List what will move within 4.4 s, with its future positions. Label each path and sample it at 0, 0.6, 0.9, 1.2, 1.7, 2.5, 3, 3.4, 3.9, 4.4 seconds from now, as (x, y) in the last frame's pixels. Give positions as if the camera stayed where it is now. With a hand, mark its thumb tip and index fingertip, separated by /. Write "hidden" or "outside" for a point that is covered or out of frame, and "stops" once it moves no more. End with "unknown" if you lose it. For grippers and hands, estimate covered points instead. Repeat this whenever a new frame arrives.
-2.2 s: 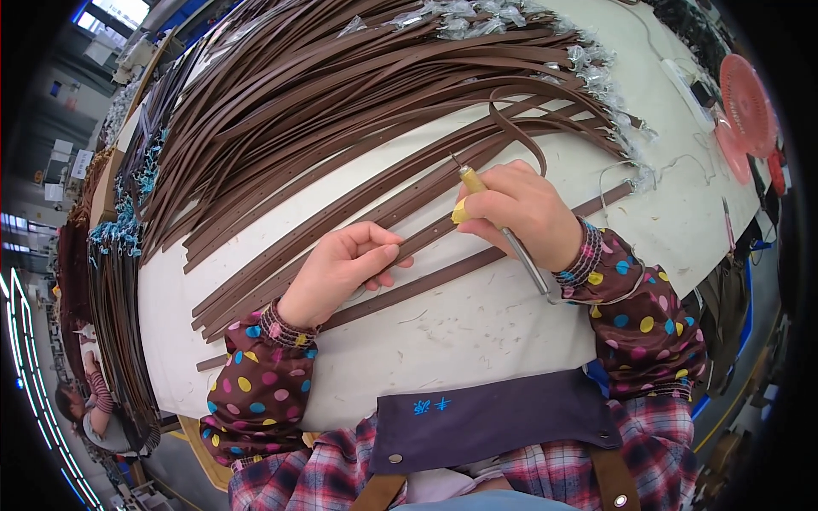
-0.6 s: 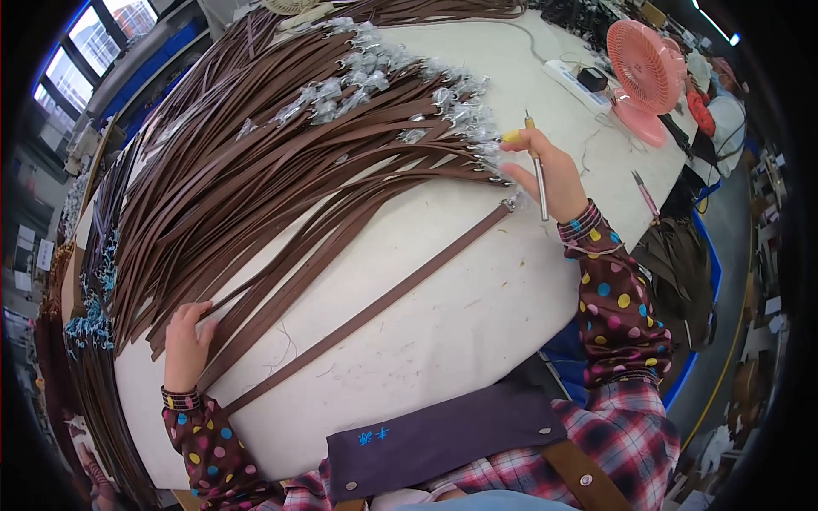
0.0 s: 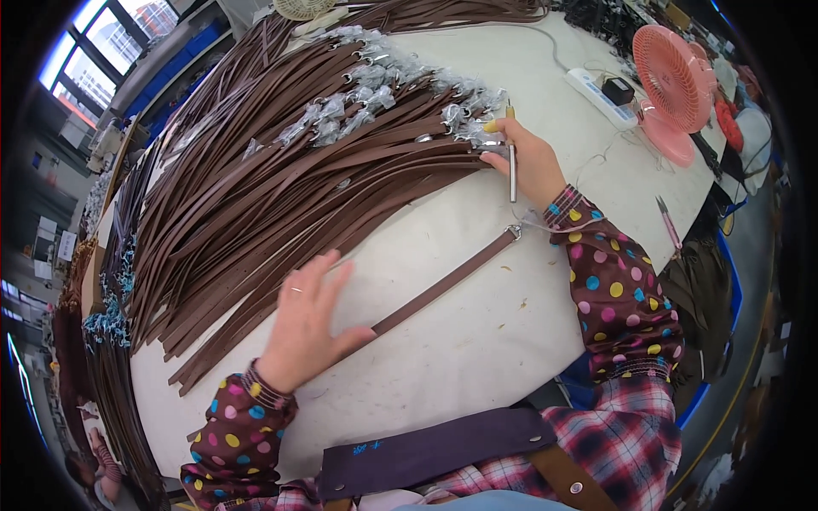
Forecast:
corded metal heat pen with yellowish grip: (513, 156) (513, 171) (512, 172) (506, 180) (508, 203) (543, 183) (581, 173) (540, 214) (491, 250) (607, 157)
bundle of brown leather straps with wrapped clasps: (326, 227) (316, 214) (328, 228) (331, 245) (346, 267) (346, 281) (319, 321) (309, 293) (301, 323) (242, 277)
brown leather strap with metal clasp: (383, 326) (345, 229) (351, 229) (350, 257) hidden hidden hidden hidden hidden hidden
left hand: (359, 328)/(345, 266) (364, 223)/(344, 177) (377, 225)/(372, 196) (380, 244)/(373, 214) (367, 278)/(366, 250) (335, 296)/(334, 273) (299, 337)/(313, 300) (317, 284)/(324, 252) (376, 288)/(376, 260) (144, 350)/(132, 328)
right hand: (485, 158)/(492, 130) (485, 164)/(492, 140) (485, 168)/(490, 144) (480, 179)/(482, 151) (483, 210)/(480, 186) (506, 174)/(511, 150) (544, 143)/(550, 129) (472, 256)/(475, 160) (460, 262)/(438, 208) (556, 147)/(546, 99)

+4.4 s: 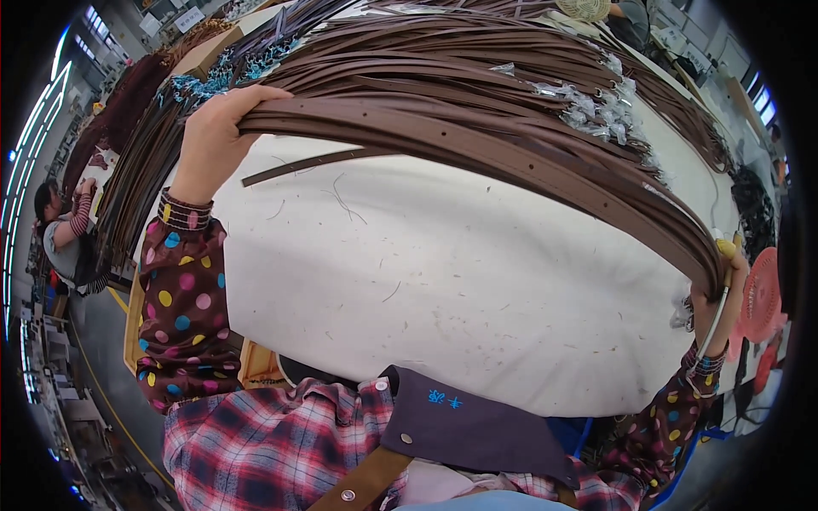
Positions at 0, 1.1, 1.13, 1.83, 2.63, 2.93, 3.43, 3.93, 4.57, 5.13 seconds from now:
corded metal heat pen with yellowish grip: (720, 304) (739, 338) (740, 336) (731, 313) (740, 334) (747, 359) (745, 337) (733, 222) (706, 169) (672, 290)
bundle of brown leather straps with wrapped clasps: (498, 156) (559, 211) (557, 194) (550, 236) (548, 258) (550, 255) (544, 133) (531, 102) (474, 19) (478, 27)
left hand: (271, 124)/(285, 94) (490, 209)/(500, 190) (467, 189)/(472, 169) (303, 151)/(305, 138) (482, 303)/(531, 198) (530, 259)/(561, 224) (380, 106)/(385, 69) (341, 65)/(339, 44) outside (327, 26)/(334, 2)
right hand: (699, 272)/(719, 242) (714, 312)/(733, 292) (720, 312)/(739, 291) (713, 299)/(727, 267) (719, 318)/(741, 289) (730, 340)/(754, 323) (722, 298)/(746, 273) (709, 196)/(730, 166) (682, 145)/(697, 119) (658, 262)/(677, 243)

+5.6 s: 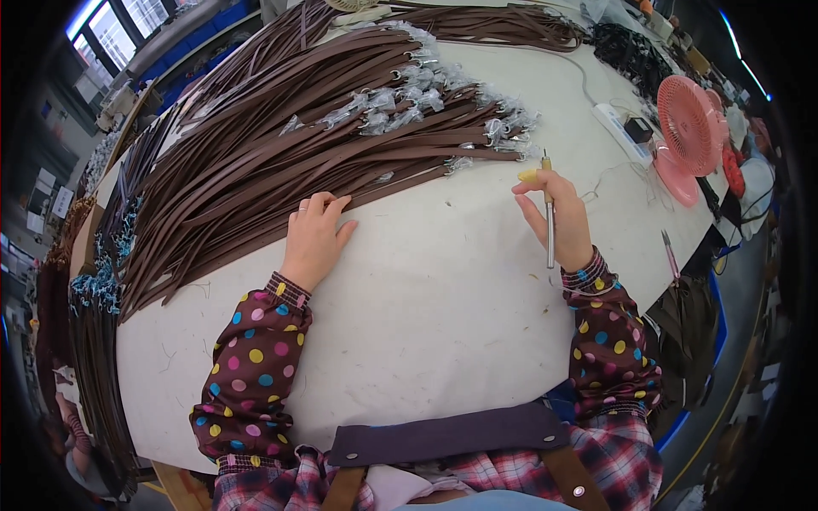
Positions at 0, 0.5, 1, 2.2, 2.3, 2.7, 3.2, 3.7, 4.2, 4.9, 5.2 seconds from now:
corded metal heat pen with yellowish grip: (550, 215) (552, 220) (556, 219) (572, 216) (573, 214) (575, 214) (573, 216) (585, 213) (593, 216) (585, 215) (585, 214)
bundle of brown leather straps with wrapped clasps: (332, 207) (334, 233) (340, 236) (362, 228) (362, 228) (375, 207) (359, 222) (381, 205) (381, 205) (367, 218) (368, 216)
left hand: (351, 224)/(344, 199) (352, 244)/(343, 223) (383, 232)/(377, 215) (396, 183)/(400, 152) (378, 167)/(393, 133) (385, 168)/(391, 154) (362, 232)/(362, 211) (352, 167)/(341, 160) (445, 128)/(436, 122) (374, 189)/(355, 173) (370, 173)/(356, 162)
right hand: (523, 197)/(529, 177) (522, 204)/(530, 182) (527, 202)/(535, 181) (543, 194)/(553, 171) (545, 190)/(555, 167) (548, 191)/(558, 169) (542, 195)/(549, 172) (552, 190)/(563, 167) (559, 192)/(572, 170) (553, 191)/(563, 169) (552, 191)/(563, 169)

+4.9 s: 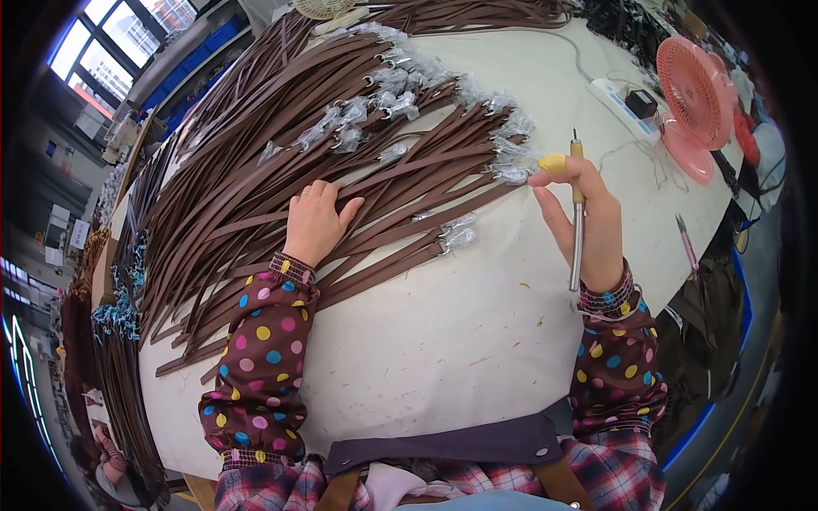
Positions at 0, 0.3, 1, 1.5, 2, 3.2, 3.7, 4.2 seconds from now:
corded metal heat pen with yellowish grip: (578, 215) (579, 214) (574, 213) (563, 211) (489, 264) (426, 298) (537, 235) (496, 234)
bundle of brown leather straps with wrapped clasps: (348, 236) (348, 235) (356, 262) (347, 294) (310, 349) (302, 379) (320, 303) (286, 318)
left hand: (358, 203)/(338, 188) (351, 187)/(337, 177) (386, 294)/(354, 221) (338, 323)/(331, 274) (297, 383)/(290, 341) (286, 417)/(239, 364) (253, 359)/(230, 332) (307, 350)/(298, 327)
right hand: (539, 190)/(547, 163) (538, 190)/(546, 163) (538, 189)/(549, 161) (525, 191)/(536, 164) (450, 248)/(446, 227) (400, 277)/(391, 271) (503, 213)/(502, 195) (463, 223)/(468, 191)

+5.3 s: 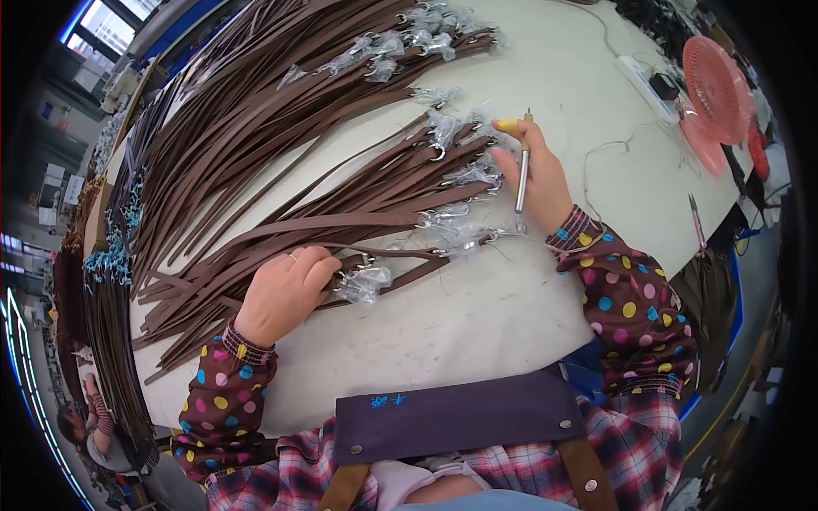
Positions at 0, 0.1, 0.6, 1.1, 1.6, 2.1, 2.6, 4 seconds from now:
corded metal heat pen with yellowish grip: (524, 164) (517, 164) (548, 156) (529, 133) (478, 194) (465, 170) (493, 175) (421, 212)
bundle of brown leather straps with wrapped clasps: (326, 236) (331, 231) (340, 229) (325, 222) (305, 244) (301, 268) (294, 239) (277, 243)
left hand: (326, 286)/(333, 263) (357, 274)/(364, 253) (440, 278)/(446, 204) (431, 225)/(414, 154) (369, 274)/(357, 194) (392, 298)/(369, 205) (402, 237)/(367, 162) (296, 192)/(292, 180)
right hand: (496, 153)/(505, 126) (492, 152)/(499, 128) (517, 139)/(524, 122) (499, 116)/(511, 99) (448, 168)/(457, 146) (424, 165)/(430, 152) (457, 155)/(462, 136) (395, 215)/(389, 185)

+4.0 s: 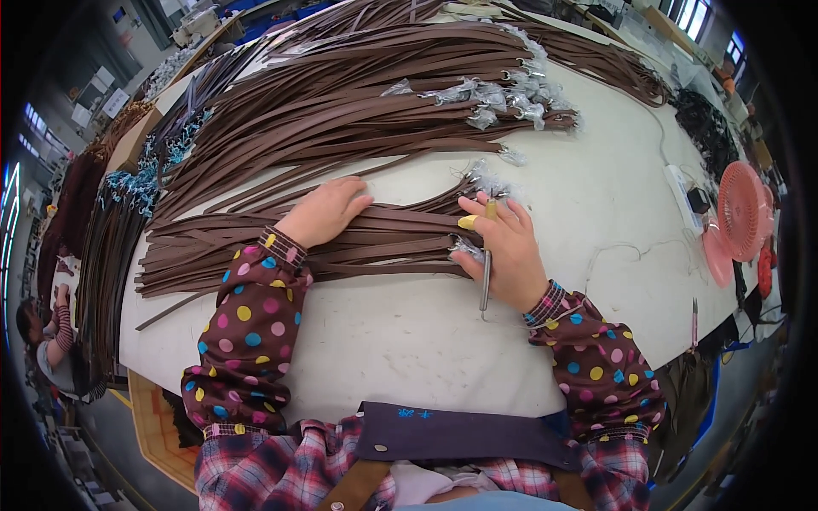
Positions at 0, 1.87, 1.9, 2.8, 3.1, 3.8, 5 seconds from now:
corded metal heat pen with yellowish grip: (487, 255) (501, 224) (500, 223) (522, 271) (526, 324) (537, 254) (539, 282)
bundle of brown leather straps with wrapped clasps: (339, 239) (336, 239) (335, 238) (356, 233) stops
brown leather strap with metal clasp: hidden (339, 219) (339, 217) (393, 197) (376, 297) (385, 245) (412, 300)
left hand: (369, 198)/(365, 185) (342, 235)/(342, 227) (342, 233)/(343, 225) (346, 211)/(334, 202) (295, 296)/(286, 283) (314, 241)/(291, 240) (408, 301)/(412, 284)
right hand: (461, 251)/(469, 224) (464, 221)/(483, 186) (463, 220)/(483, 186) (467, 269)/(487, 227) (499, 310)/(505, 298) (516, 245)/(535, 233) (498, 264)/(482, 241)

